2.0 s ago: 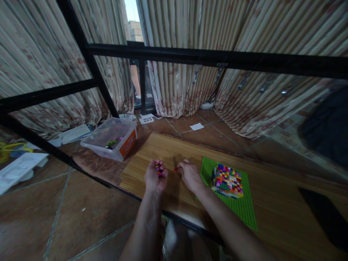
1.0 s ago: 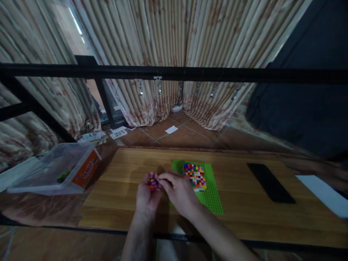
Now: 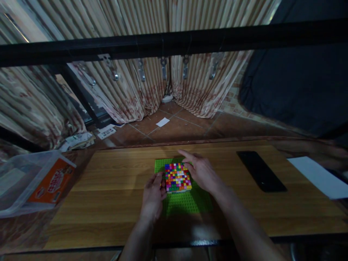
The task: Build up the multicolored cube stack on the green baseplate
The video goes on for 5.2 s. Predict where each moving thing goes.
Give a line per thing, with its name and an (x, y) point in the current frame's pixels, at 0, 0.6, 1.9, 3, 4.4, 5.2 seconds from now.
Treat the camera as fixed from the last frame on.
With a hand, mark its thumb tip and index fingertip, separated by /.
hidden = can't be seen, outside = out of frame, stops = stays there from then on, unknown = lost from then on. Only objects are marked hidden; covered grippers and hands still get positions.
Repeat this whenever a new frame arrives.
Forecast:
handful of small multicolored bricks: (162, 186) (157, 184) (152, 182) (156, 186) (153, 183) (152, 182)
left hand: (165, 173)/(164, 177) (158, 174)/(161, 174) (149, 172)/(151, 168) (158, 175)/(159, 172) (149, 172)/(152, 170) (145, 171)/(151, 165)
right hand: (186, 164)/(177, 150) (187, 164)/(186, 145) (183, 164)/(187, 164) (186, 165)/(186, 164) (188, 161)/(187, 159) (157, 187)/(156, 187)

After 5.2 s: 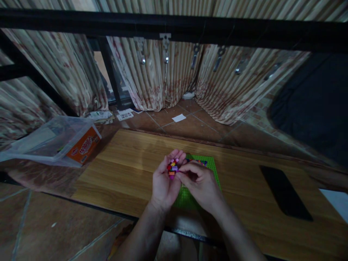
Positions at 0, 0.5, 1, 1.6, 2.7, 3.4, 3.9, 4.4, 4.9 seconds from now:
handful of small multicolored bricks: (173, 168) (173, 175) (176, 176) (176, 175) (176, 176) (176, 169) (180, 172) (183, 174) (182, 188)
small lilac brick: (177, 171) (209, 165) (204, 164) (207, 162) hidden hidden hidden hidden hidden
small yellow brick: hidden hidden hidden hidden hidden (179, 168) (186, 167) (193, 166) (190, 167)
left hand: (168, 156)/(176, 152) (176, 165)/(179, 162) (180, 165)/(183, 164) (180, 165)/(183, 165) (181, 166)/(182, 164) (171, 157)/(179, 155) (175, 156)/(186, 156) (182, 160)/(190, 159) (191, 165)/(190, 167)
right hand: (178, 174)/(177, 174) (209, 166)/(208, 168) (204, 164)/(204, 166) (208, 162)/(207, 161) (202, 159)/(199, 160) (209, 161)/(205, 160) (189, 174)/(181, 169) (197, 168)/(192, 166) (193, 168)/(190, 165)

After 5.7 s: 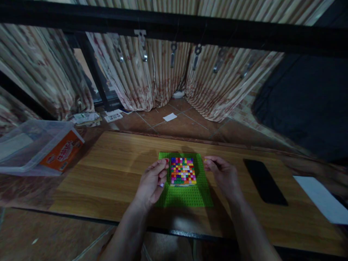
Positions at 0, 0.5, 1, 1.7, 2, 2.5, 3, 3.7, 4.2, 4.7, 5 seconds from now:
handful of small multicolored bricks: (162, 183) (164, 184) (164, 186) (165, 187) (167, 189) (168, 191) (168, 191) (168, 190) (165, 189) stops
small red brick: (167, 161) (170, 162) (171, 163) (173, 163) (177, 165) (178, 168) (180, 168) (181, 168) (195, 162) (193, 164) (192, 163)
left hand: (169, 162)/(167, 162) (172, 163)/(169, 163) (173, 164)/(170, 165) (174, 163)/(172, 167) (176, 163)/(175, 170) (179, 164)/(179, 173) (181, 168)/(179, 173) (181, 167)/(179, 174) (174, 163)/(176, 167) (171, 163)/(170, 166) (173, 165)/(172, 167)
right hand: (206, 160)/(204, 159) (194, 163)/(192, 162) (193, 162)/(192, 157) (202, 155)/(200, 152) (182, 168)/(177, 162) (179, 171)/(177, 168) (183, 169)/(178, 165) (181, 171)/(180, 167) (197, 163)/(195, 163) (194, 164)/(194, 165) (193, 163)/(194, 163)

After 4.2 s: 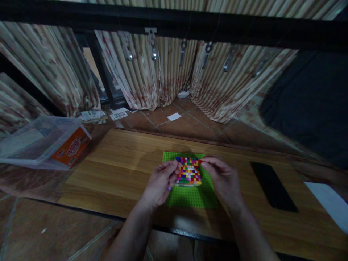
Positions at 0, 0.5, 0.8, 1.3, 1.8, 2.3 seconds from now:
small red brick: (200, 162) (198, 164) (197, 163) (194, 164) (194, 165) hidden
right hand: (203, 163)/(201, 163) (199, 164)/(198, 165) (198, 163)/(198, 163) (195, 164)/(197, 167) (195, 164)/(198, 167) (193, 164)/(193, 165)

